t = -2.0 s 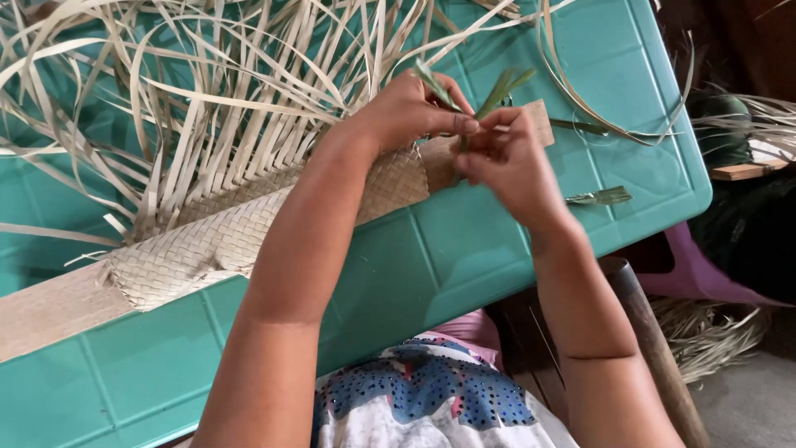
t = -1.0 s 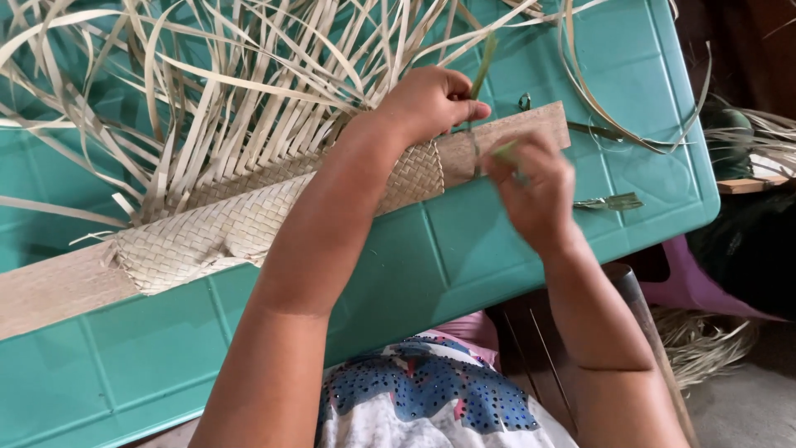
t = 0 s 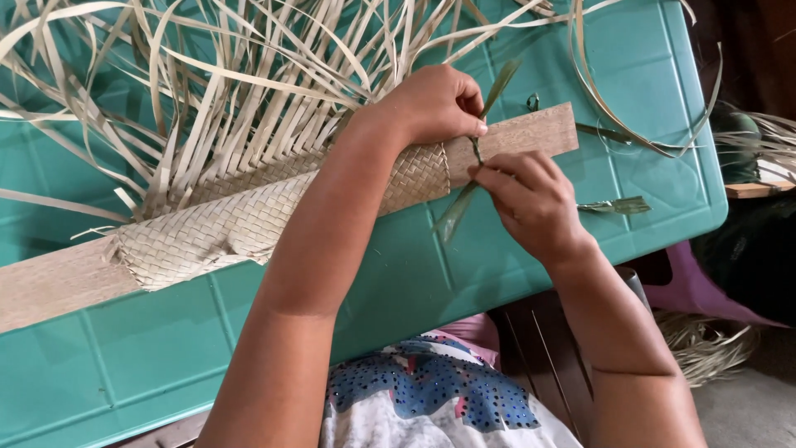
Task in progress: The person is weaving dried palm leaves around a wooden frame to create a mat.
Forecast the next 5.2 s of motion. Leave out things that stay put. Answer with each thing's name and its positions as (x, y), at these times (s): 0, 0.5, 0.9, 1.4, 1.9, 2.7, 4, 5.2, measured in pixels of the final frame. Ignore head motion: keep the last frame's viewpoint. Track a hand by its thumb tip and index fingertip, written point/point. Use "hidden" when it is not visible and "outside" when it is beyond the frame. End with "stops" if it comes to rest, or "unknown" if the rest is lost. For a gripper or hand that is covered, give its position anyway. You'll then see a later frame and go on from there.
left hand: (486, 134)/(478, 126) (479, 112)/(456, 116) (482, 111)/(458, 116) (466, 155)/(470, 146) (486, 164)/(473, 156) (479, 138)/(468, 127) (473, 140)/(473, 146) (472, 109)/(454, 118)
right hand: (482, 172)/(474, 173) (492, 184)/(467, 192) (485, 179)/(472, 186) (486, 151)/(504, 152) (504, 133)/(501, 135) (493, 156)/(484, 146) (486, 162)/(483, 150) (486, 187)/(483, 181)

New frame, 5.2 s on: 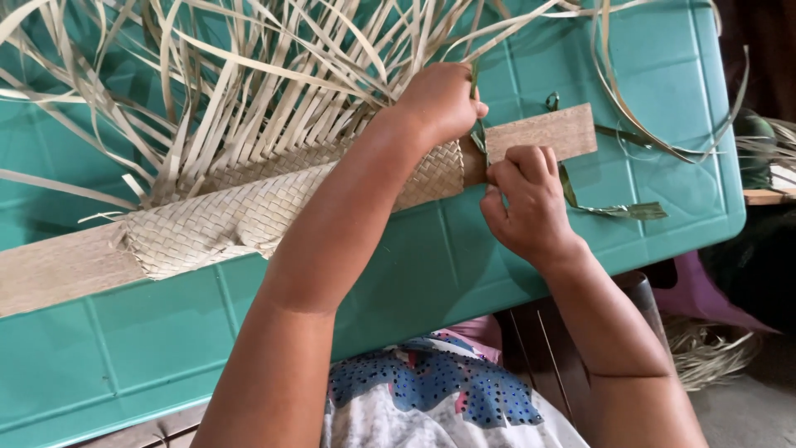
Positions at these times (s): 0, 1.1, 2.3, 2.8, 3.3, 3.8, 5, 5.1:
woven palm mat on wooden slat frame: (281, 207) (315, 204) (269, 216) (294, 211) (256, 205) (157, 167) (204, 194) (219, 198)
left hand: (486, 107)/(467, 116) (311, 242)/(304, 169) (184, 285)/(153, 221) (184, 277)/(153, 217) (174, 293)/(145, 215) (40, 287)/(72, 236) (131, 314)/(77, 208) (111, 319)/(73, 220)
right hand: (498, 188)/(495, 182) (412, 203)/(379, 163) (417, 203)/(362, 162) (256, 257)/(184, 201) (260, 259)/(180, 200) (247, 267)/(190, 207) (178, 290)/(143, 209) (187, 288)/(137, 210)

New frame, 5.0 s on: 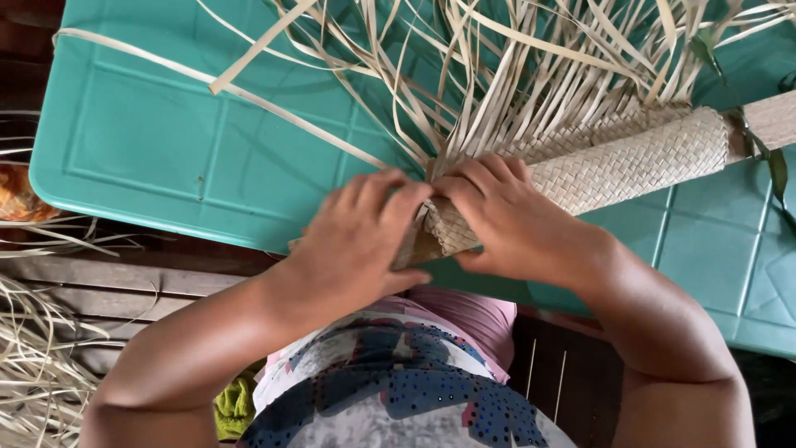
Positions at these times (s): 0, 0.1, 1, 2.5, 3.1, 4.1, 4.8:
woven palm mat on wooden slat frame: (582, 173) (584, 176) (588, 180) (586, 174) (589, 176) (596, 179) (583, 189)
green tying strip: (784, 205) (784, 205) (784, 205) (784, 205) (784, 205) (711, 206) (452, 286)
left hand: (427, 284)/(423, 188) (398, 288)/(407, 198) (397, 267)/(411, 200) (424, 190)/(396, 199) (435, 211)/(388, 225) (442, 261)/(469, 235) (431, 264)/(461, 242)
right hand: (456, 262)/(441, 187) (460, 260)/(438, 189) (455, 255)/(434, 185) (460, 266)/(438, 198) (457, 273)/(435, 196) (717, 218)/(710, 219) (472, 292)/(471, 286)

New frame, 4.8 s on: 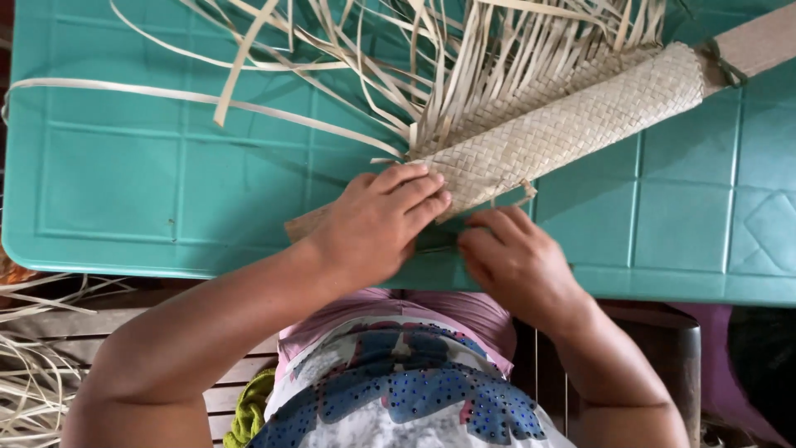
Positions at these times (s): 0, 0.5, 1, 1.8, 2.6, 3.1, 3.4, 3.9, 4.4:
woven palm mat on wooden slat frame: (557, 127) (561, 129) (551, 143) (558, 136) (557, 125) (549, 124) stops
green tying strip: (445, 246) (445, 266) (403, 275) (500, 263) (534, 249) (354, 190) (352, 190) (319, 146) (219, 136)
left hand: (421, 224)/(447, 199) (409, 227)/(440, 202) (409, 227)/(448, 197) (407, 226)/(441, 200) (409, 257)/(431, 216) (342, 193)/(338, 188) (346, 187)/(345, 189) (303, 144)/(338, 135) (158, 124)/(185, 109)
right hand: (465, 248)/(463, 242) (453, 288)/(447, 286) (355, 308)/(357, 294) (425, 239)/(423, 230) (415, 226)/(413, 211) (413, 231)/(412, 208) (449, 228)/(418, 206) (458, 243)/(413, 205) (461, 249)/(415, 209)

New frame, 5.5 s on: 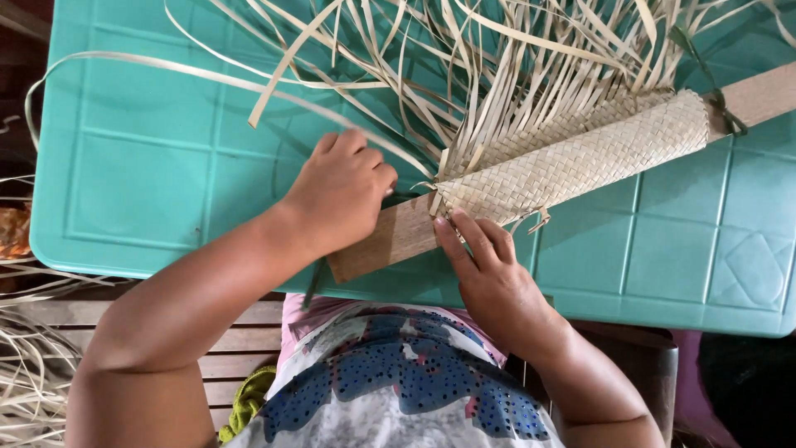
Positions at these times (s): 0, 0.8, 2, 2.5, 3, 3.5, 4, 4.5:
green tying strip: (393, 195) (453, 254) (430, 226) (428, 196) (418, 198) (420, 279) (417, 220) (420, 213)
left hand: (385, 183)/(372, 191) (422, 218)/(408, 204) (413, 217)/(405, 214) (429, 238)/(456, 227) (466, 278)/(467, 269) (464, 255)/(474, 203) (411, 232)/(404, 209) (410, 236)/(401, 235)
right hand: (474, 267)/(441, 221) (459, 289)/(466, 280) (420, 232)/(412, 228) (425, 199)/(430, 165) (410, 208)/(431, 175) (427, 241)/(427, 233) (422, 208)/(418, 204) (422, 216)/(445, 204)

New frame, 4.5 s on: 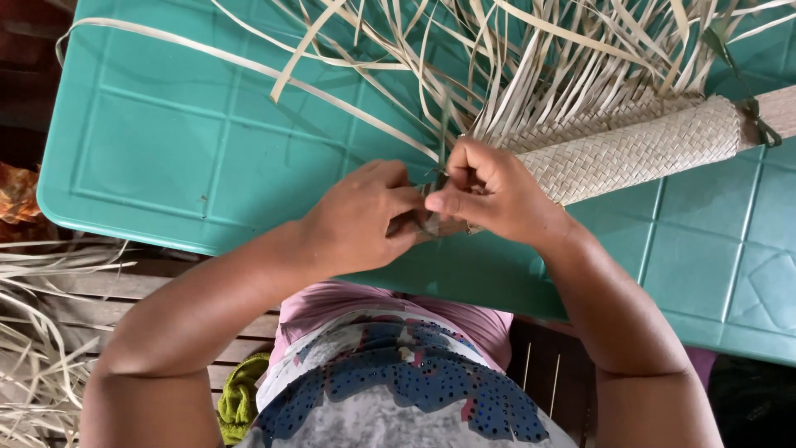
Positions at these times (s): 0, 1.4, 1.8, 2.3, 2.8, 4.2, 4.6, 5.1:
green tying strip: (433, 197) (427, 204) (433, 202) (430, 215) (433, 223) (436, 220) (437, 224) (432, 215)
left hand: (421, 220)/(411, 219) (430, 252)/(419, 246) (445, 245)/(415, 236) (428, 183)/(421, 198) (437, 185)/(415, 193) (437, 202)/(425, 185) (441, 207)/(427, 184) (439, 186)/(414, 193)
right hand: (435, 197)/(460, 188) (436, 192)/(441, 195) (439, 188)/(445, 189) (435, 230)/(455, 205) (437, 258)/(429, 259) (424, 271)/(432, 275) (449, 262)/(433, 253) (438, 253)/(431, 247)

